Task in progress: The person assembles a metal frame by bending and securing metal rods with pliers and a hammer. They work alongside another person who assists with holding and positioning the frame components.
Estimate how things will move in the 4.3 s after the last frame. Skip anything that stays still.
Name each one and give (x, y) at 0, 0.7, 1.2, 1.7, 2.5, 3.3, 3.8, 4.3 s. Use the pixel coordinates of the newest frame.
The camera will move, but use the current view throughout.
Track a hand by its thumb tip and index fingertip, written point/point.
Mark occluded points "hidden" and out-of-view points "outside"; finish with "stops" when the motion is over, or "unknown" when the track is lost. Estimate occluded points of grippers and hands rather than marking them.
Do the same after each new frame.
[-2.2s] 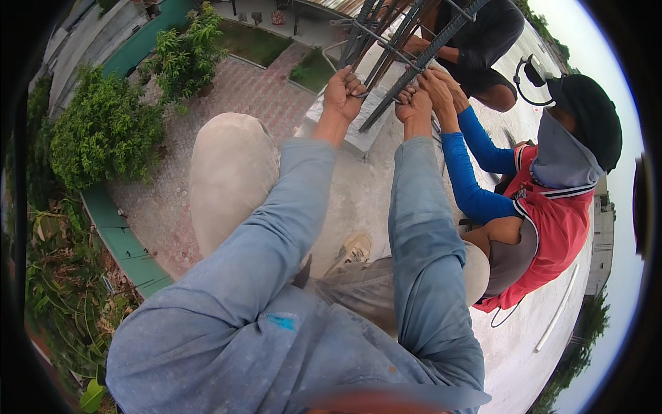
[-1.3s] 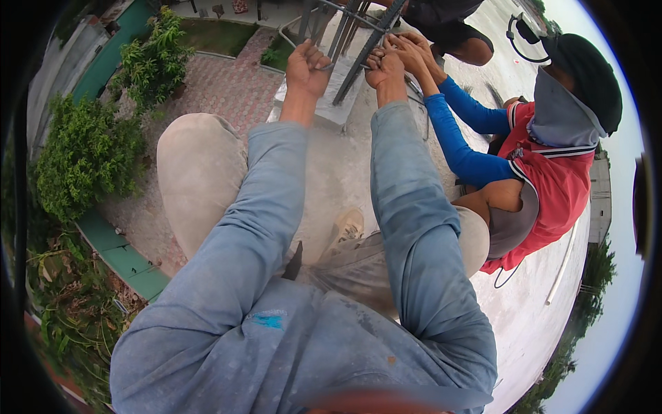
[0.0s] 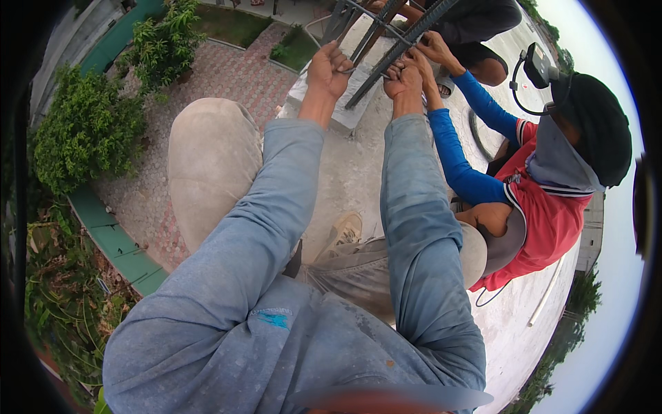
long rusty rebar bender with chrome handle: hidden (437, 122) (437, 122) (437, 122) (437, 122) (437, 122) (437, 122) (435, 97)
right hand: (405, 50)/(403, 54) (398, 57)/(398, 56) (399, 58)/(397, 56) (399, 59)/(397, 56) (399, 58)/(399, 56) (395, 62)/(392, 59) (423, 91)/(419, 92) (428, 117)/(431, 114)

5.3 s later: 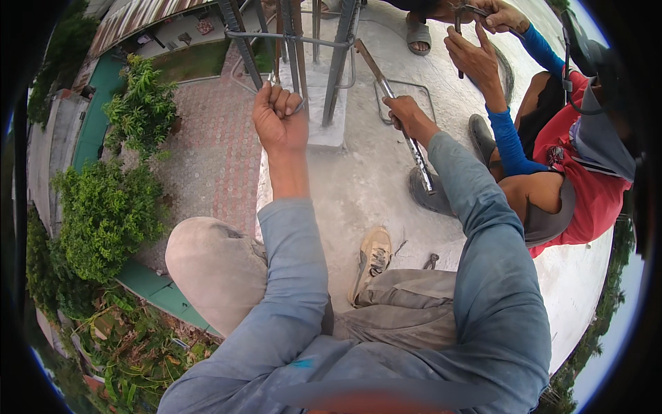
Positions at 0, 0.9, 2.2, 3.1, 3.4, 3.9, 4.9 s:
long rusty rebar bender with chrome handle: (394, 107) (413, 182) (376, 180) (394, 168) (401, 179) (378, 221) (401, 246)
left hand: (266, 83)/(265, 101) (270, 78)/(267, 96) (266, 77)/(263, 94) (266, 77)/(261, 93) (265, 76)/(262, 94) (267, 80)/(263, 97) (221, 64)/(216, 77)
right hand: (384, 99)/(391, 110) (420, 222)/(429, 227) (370, 222)/(378, 229) (391, 212)/(397, 214) (383, 223)/(388, 227) (382, 262)/(390, 261) (398, 266)/(404, 262)

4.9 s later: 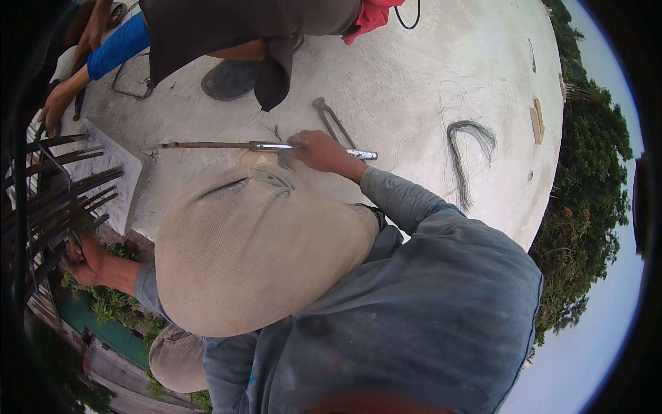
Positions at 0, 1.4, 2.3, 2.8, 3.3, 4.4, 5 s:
long rusty rebar bender with chrome handle: (264, 146) hidden (195, 139) stops
long-handled steel pincers: (333, 122) (117, 204) (110, 207) (102, 209) (113, 198) (86, 170) (88, 159)
left hand: (64, 255)/(72, 261) (69, 246)/(80, 252) (72, 246)/(83, 251) (71, 244)/(83, 250) (71, 243)/(83, 249) (69, 237)/(80, 243) (69, 237)/(79, 243)
right hand: (297, 149)/(300, 138) (107, 181)/(108, 205) (91, 169)/(85, 197) (89, 167)/(83, 195) (91, 162)/(90, 191) (113, 148)/(113, 124) (116, 130)/(112, 115)

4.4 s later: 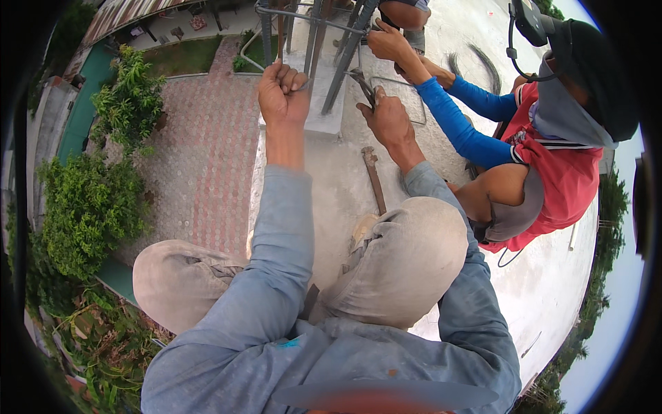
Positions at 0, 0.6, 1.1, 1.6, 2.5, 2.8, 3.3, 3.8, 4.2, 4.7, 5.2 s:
long rusty rebar bender with chrome handle: (376, 188) (376, 188) (376, 188) (376, 188) (376, 188) (376, 188) (382, 200) (426, 153) (422, 130) (419, 85) (414, 55)
long-handled steel pincers: (367, 91) (374, 91) (375, 91) (380, 91) (381, 158) (405, 217) (403, 228) stops
right hand: (361, 107)/(377, 100) (372, 105)/(380, 96) (374, 104)/(380, 96) (381, 102)/(384, 96) (383, 159)/(373, 154) (405, 223)/(406, 219) (419, 260)/(422, 258) (413, 189)/(418, 190) (413, 145)/(411, 152) (404, 100)/(417, 106) (416, 75)/(425, 76)

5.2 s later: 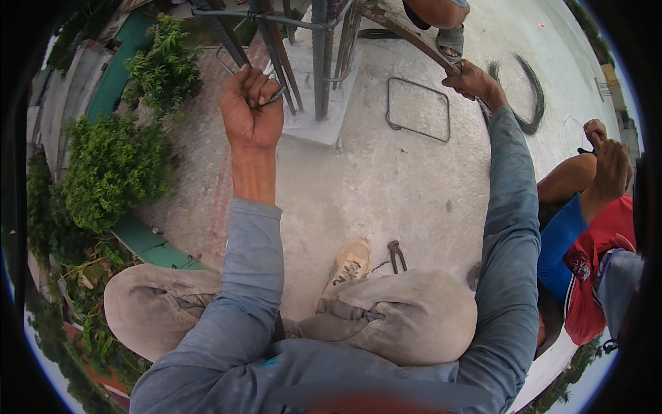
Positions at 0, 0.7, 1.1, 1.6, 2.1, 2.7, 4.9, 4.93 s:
long rusty rebar bender with chrome handle: (440, 59) (423, 98) (425, 99) (417, 151) (301, 248) (286, 222) (443, 96) (442, 102)
left hand: (244, 68)/(237, 88) (246, 63)/(239, 82) (249, 61)/(241, 82) (247, 63)/(240, 82) (253, 58)/(244, 78) (257, 58)/(249, 75) (251, 72)/(242, 89) (250, 72)/(241, 89)
right hand: (444, 83)/(455, 86) (414, 108)/(426, 120) (420, 109)/(431, 118) (413, 152)/(428, 167) (364, 219)/(373, 229) (367, 209)/(378, 226) (466, 107)/(468, 106) (466, 108)/(467, 108)

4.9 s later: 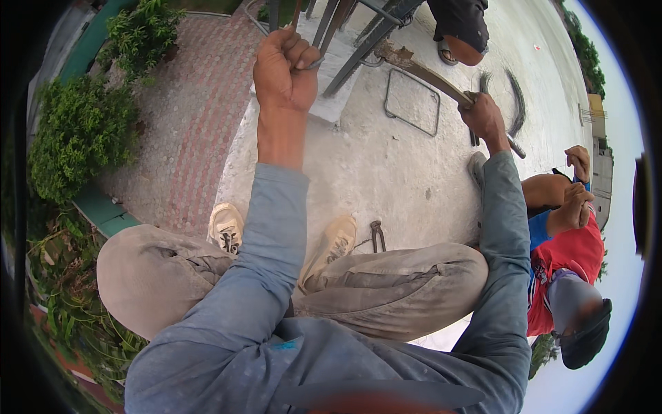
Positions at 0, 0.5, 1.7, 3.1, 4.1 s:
long rusty rebar bender with chrome handle: (455, 94) (416, 169) (453, 138) (412, 176) (364, 134)
left hand: (292, 26)/(279, 40) (289, 18)/(277, 33) (292, 16)/(277, 30) (285, 21)/(276, 35) (355, 89)/(365, 100)
right hand: (463, 103)/(463, 103) (403, 176)/(412, 188) (454, 156)/(459, 151) (397, 184)/(408, 193) (351, 147)/(359, 156)

